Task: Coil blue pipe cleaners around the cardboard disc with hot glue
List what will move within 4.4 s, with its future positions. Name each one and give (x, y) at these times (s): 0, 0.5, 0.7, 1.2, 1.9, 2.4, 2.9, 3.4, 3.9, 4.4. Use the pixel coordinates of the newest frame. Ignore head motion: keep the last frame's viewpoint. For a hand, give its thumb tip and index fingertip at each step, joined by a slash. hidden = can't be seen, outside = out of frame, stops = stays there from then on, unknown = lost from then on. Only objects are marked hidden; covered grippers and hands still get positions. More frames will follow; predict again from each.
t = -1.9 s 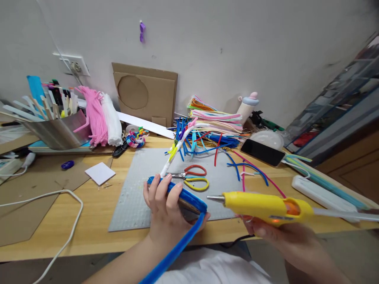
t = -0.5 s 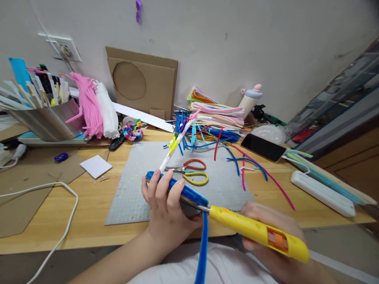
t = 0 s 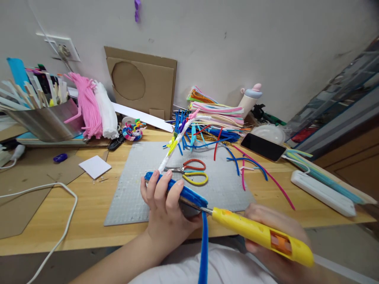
yellow hot glue gun: (261, 234) (265, 239) (286, 237) (244, 221) (245, 218) (255, 221) (263, 229) (257, 225) (258, 229) (303, 209)
left hand: (200, 203)/(183, 183) (202, 203)/(183, 183) (204, 204)/(183, 184) (202, 205)/(175, 184) stops
right hand: (242, 241)/(254, 243) (251, 250)/(250, 232) (261, 246)/(256, 226) (227, 236)/(226, 224) (227, 225)/(239, 230) (237, 230)/(248, 234) (244, 243)/(247, 236) (240, 233)/(247, 234) (237, 239)/(244, 236) (286, 206)/(253, 209)

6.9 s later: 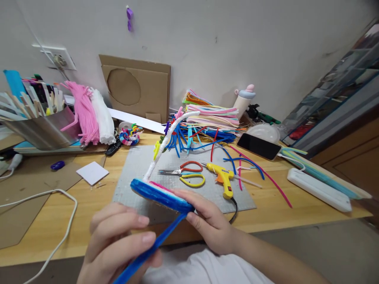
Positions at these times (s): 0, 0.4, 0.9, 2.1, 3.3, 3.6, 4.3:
long blue pipe cleaner: (149, 251) (144, 242) (130, 241) (69, 217) (75, 220) (73, 240) (83, 244)
right hand: (187, 216)/(174, 194) (186, 217)/(173, 194) (186, 219)/(171, 198) (186, 219)/(173, 193) (181, 210)/(170, 191) stops

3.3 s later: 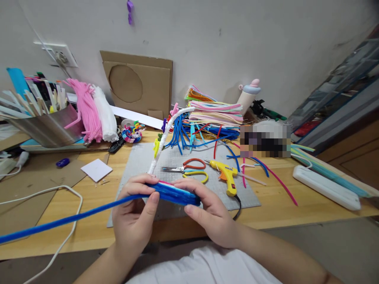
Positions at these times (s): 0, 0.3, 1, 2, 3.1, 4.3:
long blue pipe cleaner: (80, 216) (79, 235) (89, 240) (102, 244) (91, 236) (96, 236)
left hand: (155, 192)/(153, 194) (153, 195)/(149, 201) (154, 191)/(151, 197) (162, 195)/(158, 202) (164, 182)/(159, 189) (163, 183)/(160, 190)
right hand: (185, 207)/(174, 188) (187, 206)/(176, 188) (187, 207)/(176, 188) (176, 198)/(169, 191) (189, 196)/(183, 179) (193, 192)/(182, 179)

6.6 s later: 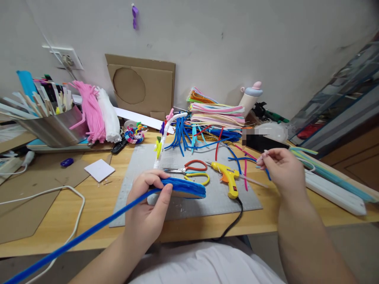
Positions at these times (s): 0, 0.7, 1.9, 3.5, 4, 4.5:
short pale pink pipe cleaner scrap: (261, 160) (178, 193) (177, 186) (259, 163) hidden hidden
right hand: (259, 155)/(260, 158) (188, 217)/(198, 227) (187, 209)/(192, 212) (259, 161)/(259, 162) (258, 161)/(258, 150) (244, 161)/(253, 155)

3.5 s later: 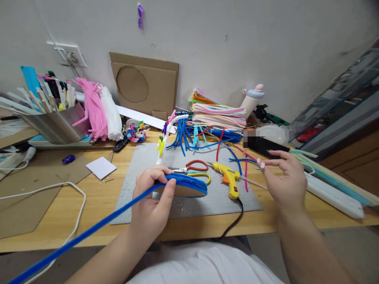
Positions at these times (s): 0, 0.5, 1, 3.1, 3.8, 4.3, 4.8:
long blue pipe cleaner: (92, 230) (90, 232) (91, 232) (93, 234) (104, 231) (99, 230) (94, 230)
short pale pink pipe cleaner scrap: (261, 164) hidden hidden hidden (274, 175) stops
right hand: (260, 162)/(260, 163) (258, 162)/(259, 151) (246, 162)/(255, 156) unknown

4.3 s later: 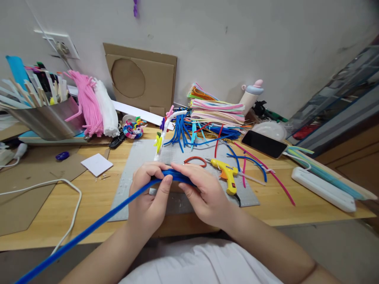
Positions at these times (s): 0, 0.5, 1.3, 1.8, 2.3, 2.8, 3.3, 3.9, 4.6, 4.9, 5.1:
blue-rimmed cardboard disc with white stem: (175, 178) (176, 179) (178, 184) (178, 187) (177, 185) (173, 179) (174, 178) (173, 176) stops
long blue pipe cleaner: (92, 229) (87, 228) (96, 229) (102, 232) (100, 232) (88, 224) (90, 225) (87, 225) stops
left hand: (167, 176)/(164, 180) (165, 174)/(162, 178) (163, 179)/(161, 184) (160, 187)/(158, 193) (159, 185)/(156, 190) (158, 174)/(153, 179) (159, 174)/(155, 178) (161, 169)/(157, 174) (161, 168)/(157, 172) stops
right hand: (182, 185)/(167, 167) (183, 193)/(170, 160) (224, 160)/(215, 156) (207, 164)/(210, 183) (194, 201)/(201, 177) (201, 189)/(199, 189) (202, 188)/(201, 188) (202, 181)/(200, 185) (197, 178)/(197, 178) (199, 177)/(199, 180) (201, 178)/(197, 176)

